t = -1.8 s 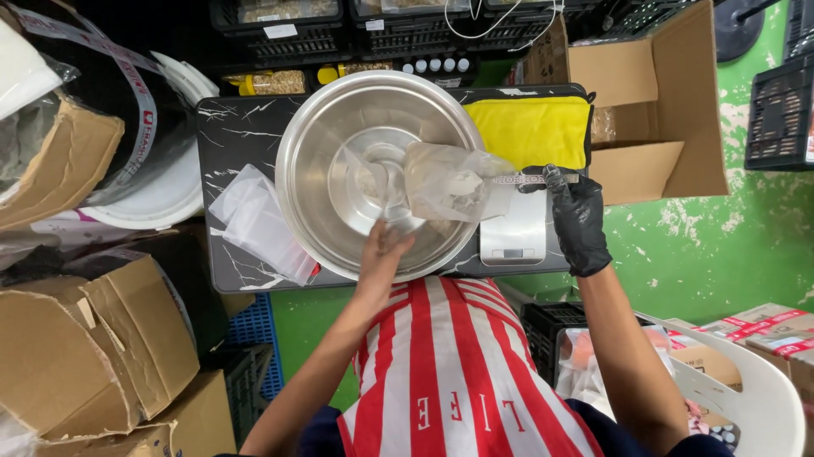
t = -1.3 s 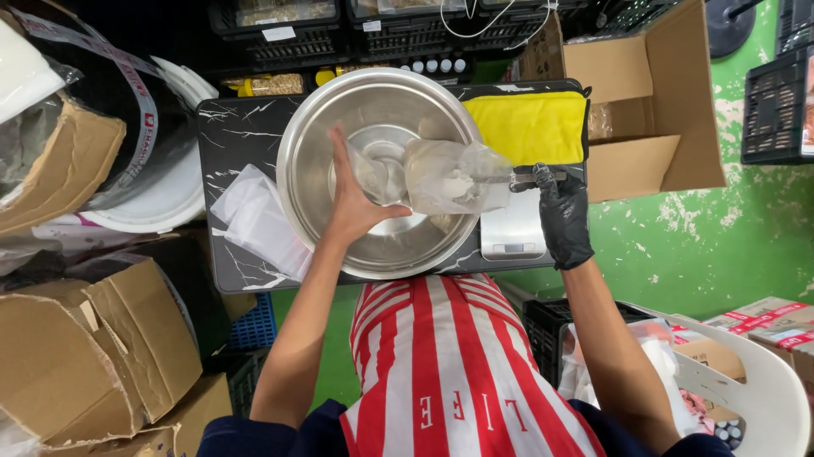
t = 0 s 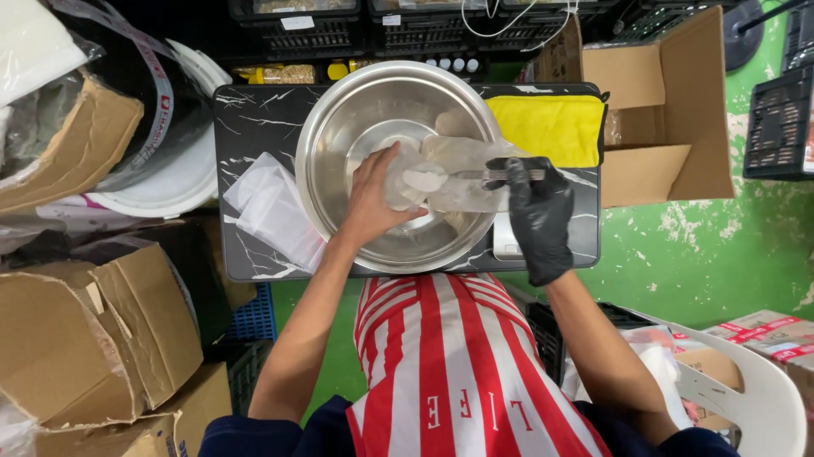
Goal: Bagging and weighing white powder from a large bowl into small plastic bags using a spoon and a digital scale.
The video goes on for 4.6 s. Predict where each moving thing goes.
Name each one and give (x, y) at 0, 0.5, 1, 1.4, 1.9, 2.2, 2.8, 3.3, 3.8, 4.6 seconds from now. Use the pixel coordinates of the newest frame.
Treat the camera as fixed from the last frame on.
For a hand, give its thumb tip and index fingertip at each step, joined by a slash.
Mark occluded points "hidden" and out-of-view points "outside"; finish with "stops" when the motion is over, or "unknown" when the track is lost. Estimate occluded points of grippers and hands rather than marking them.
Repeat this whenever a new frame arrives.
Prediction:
metal spoon: (473, 175) (441, 169) (521, 180) (505, 168) (487, 178) (486, 187) (526, 176) (538, 180) (560, 196) (434, 181)
small frosted plastic pouch: (407, 178) (392, 164) (388, 165) (388, 165) (388, 165) (388, 165) (388, 165) (388, 165) (391, 166) (402, 168)
left hand: (427, 216)/(398, 143) (418, 193)/(373, 132) (416, 211)/(372, 197) (427, 202)/(412, 203) (421, 183)/(431, 187) (418, 180)/(429, 183) (421, 181)/(423, 177) (431, 212)/(344, 154) (407, 194)/(373, 132) (413, 204)/(383, 136)
right hand: (504, 156)/(500, 163) (471, 184)/(476, 186) (565, 185)/(565, 176) (518, 165)/(514, 158) (484, 178)/(488, 175) (491, 187)/(492, 186) (562, 155)/(555, 166) (590, 169)/(579, 177) (618, 176)/(603, 187) (443, 206)/(484, 163)

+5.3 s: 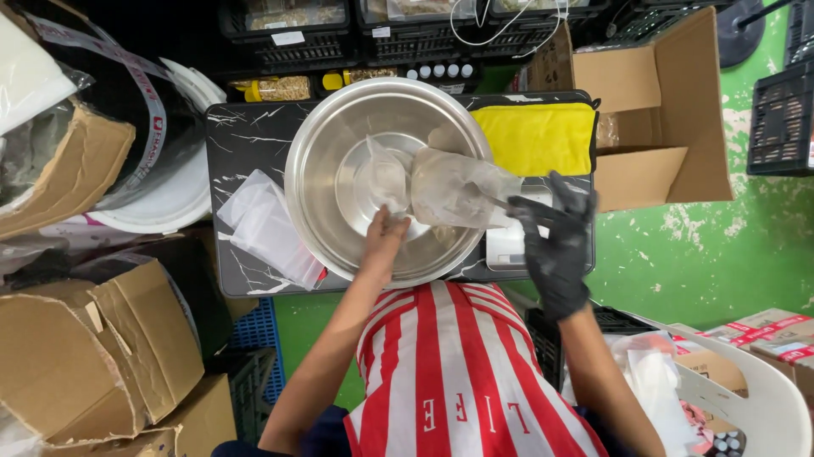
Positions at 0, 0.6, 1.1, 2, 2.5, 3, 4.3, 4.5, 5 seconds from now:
metal spoon: (499, 203) (484, 202) (519, 167) (527, 182) (533, 179) (511, 217) (472, 231) (452, 234) (570, 211)
small frosted plastic pouch: (387, 174) (387, 174) (387, 174) (369, 165) (383, 187) (398, 205) (404, 198) (413, 197) (435, 216)
large clear bag of white powder: (460, 190) (461, 190) (473, 178) stops
left hand: (408, 215)/(381, 203) (411, 196)/(423, 198) (418, 224)/(398, 212) (382, 194)/(353, 130) (392, 215)/(367, 157) (406, 240)/(389, 167) (413, 228)/(389, 164) (424, 228)/(394, 167) (446, 240)/(415, 185)
right hand: (515, 204)/(508, 208) (484, 203)/(485, 201) (528, 138)/(529, 133) (558, 160)/(546, 174) (586, 166)/(574, 180) (573, 205)/(553, 204) (509, 238)/(498, 236) (449, 255)/(455, 245) (650, 225)/(627, 232)

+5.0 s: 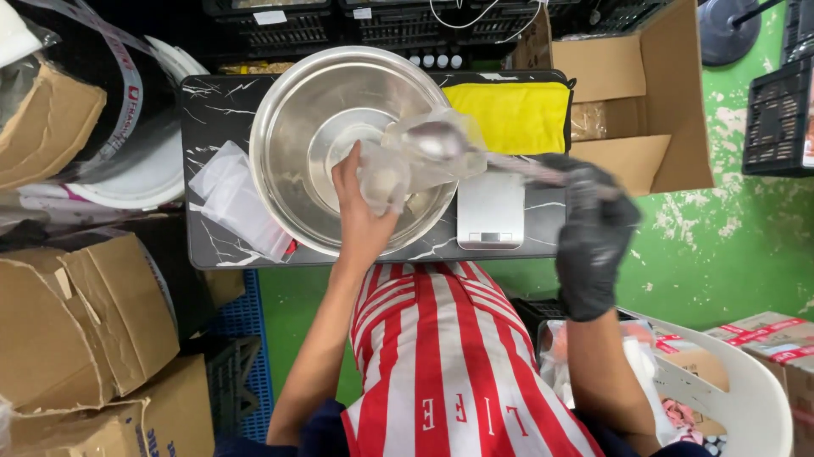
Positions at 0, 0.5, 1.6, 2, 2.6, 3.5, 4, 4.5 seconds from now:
metal spoon: (502, 161) (658, 149) (659, 146) (674, 162) (653, 177) (628, 202) (568, 206) (523, 176)
small frosted plastic pouch: (384, 178) (524, 196) (523, 195) (525, 198) (511, 197) (554, 211) (498, 215) (375, 181)
left hand: (396, 204)/(360, 143) (525, 229)/(513, 160) (501, 235)/(501, 172) (543, 243)/(518, 156) (524, 240)/(490, 180) (503, 221)/(531, 181) (441, 224)/(442, 186) (338, 220)/(324, 178)
right hand: (577, 173)/(557, 182) (740, 179)/(699, 163) (751, 165)/(705, 157) (759, 188)/(716, 175) (740, 198)/(692, 196) (685, 185)/(656, 195) (657, 178)/(617, 199) (605, 158)/(570, 173)

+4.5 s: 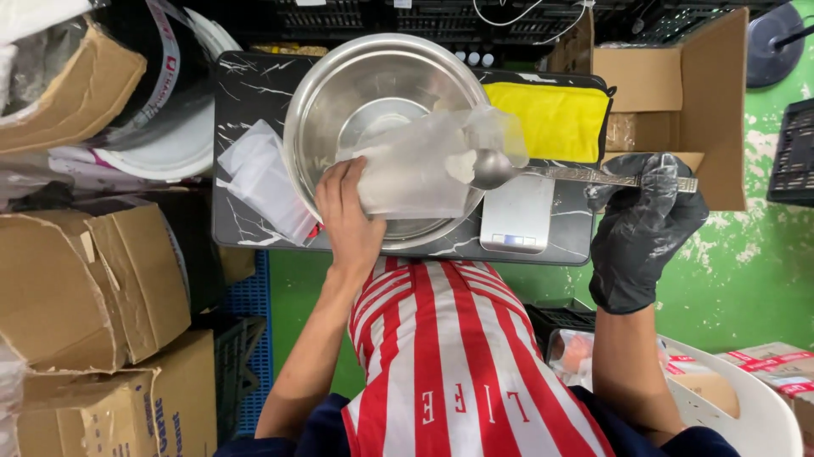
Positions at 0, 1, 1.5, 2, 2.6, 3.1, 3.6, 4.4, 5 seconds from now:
metal spoon: (572, 175) (604, 160) (718, 191) (714, 183) (737, 207) (770, 274) (580, 242) (514, 188) (577, 160)
small frosted plastic pouch: (412, 169) (525, 238) (540, 207) (543, 209) (552, 206) (564, 225) (503, 232) (383, 175) (380, 163)
left hand: (369, 205)/(362, 161) (513, 257)/(515, 214) (522, 228)/(526, 184) (502, 246)/(490, 210) (543, 220)/(539, 190) (525, 219)/(523, 194) (433, 221)/(442, 201) (338, 187)/(332, 159) (349, 184)/(337, 164)
right hand: (665, 162)/(621, 176) (657, 176)/(637, 172) (794, 217)/(752, 206) (808, 195)/(755, 190) outside/(787, 220) outside (645, 228)/(614, 252) (594, 170)/(551, 187) (642, 152)/(608, 160)

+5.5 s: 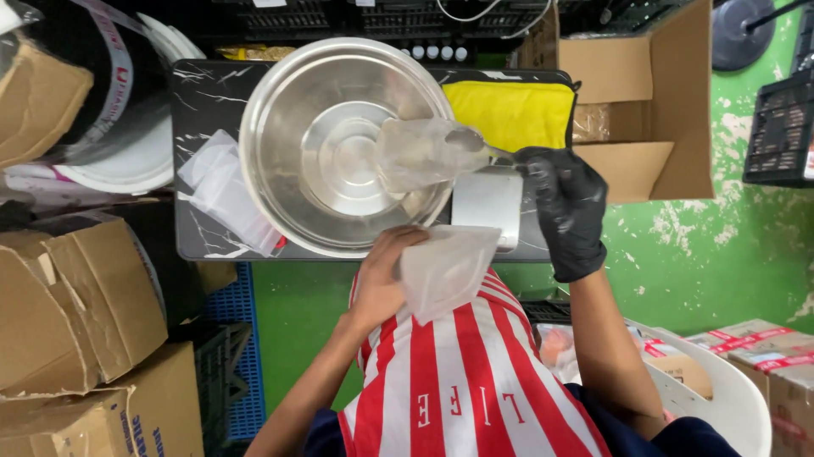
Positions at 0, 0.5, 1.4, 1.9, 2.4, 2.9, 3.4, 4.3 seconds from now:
metal spoon: (499, 152) (655, 187) (642, 184) (641, 185) (605, 163) (445, 150) (427, 154) (427, 154)
small frosted plastic pouch: (446, 268) (503, 209) (516, 216) (516, 214) (499, 225) (410, 225) (341, 203) (301, 204)
left hand: (432, 265)/(424, 235) (496, 220)/(496, 195) (493, 251)/(484, 242) (505, 244)/(489, 240) (476, 240)/(467, 246) (356, 225)/(356, 237) (310, 195)/(303, 197) (187, 166)/(185, 148)
right hand: (528, 156)/(523, 161) (752, 207)/(711, 201) (743, 204)/(702, 200) (746, 209)/(699, 200) (694, 174)/(653, 170) (475, 141)/(474, 130) (375, 194)/(385, 184) (320, 193)/(335, 194)

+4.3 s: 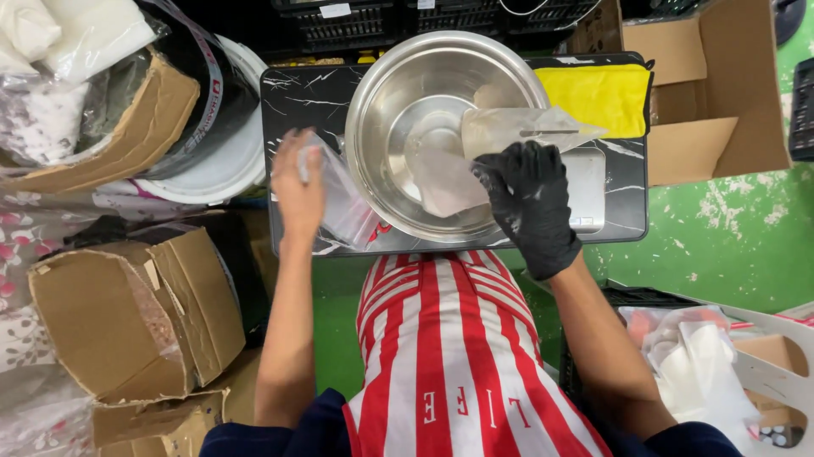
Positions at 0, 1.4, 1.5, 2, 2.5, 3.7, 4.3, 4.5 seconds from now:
small frosted plastic pouch: (448, 182) (282, 78) stops
small frosted plastic pouch: (333, 184) (320, 160) (342, 154) (447, 134) (471, 154) (454, 124) (448, 127) (460, 137)
left hand: (325, 156)/(316, 142) (240, 154)/(255, 161) (266, 143)/(274, 146) (445, 163)/(452, 184) (496, 203)/(497, 205) (448, 163)/(453, 132) (414, 128)/(385, 100) (410, 124)/(398, 127)
right hand: (468, 169)/(483, 168) (369, 169)/(361, 143) (381, 175)/(381, 155) (456, 210)/(459, 147) (498, 187)/(497, 158) (483, 155)/(473, 151) (507, 124)/(466, 137) (499, 149)/(483, 142)

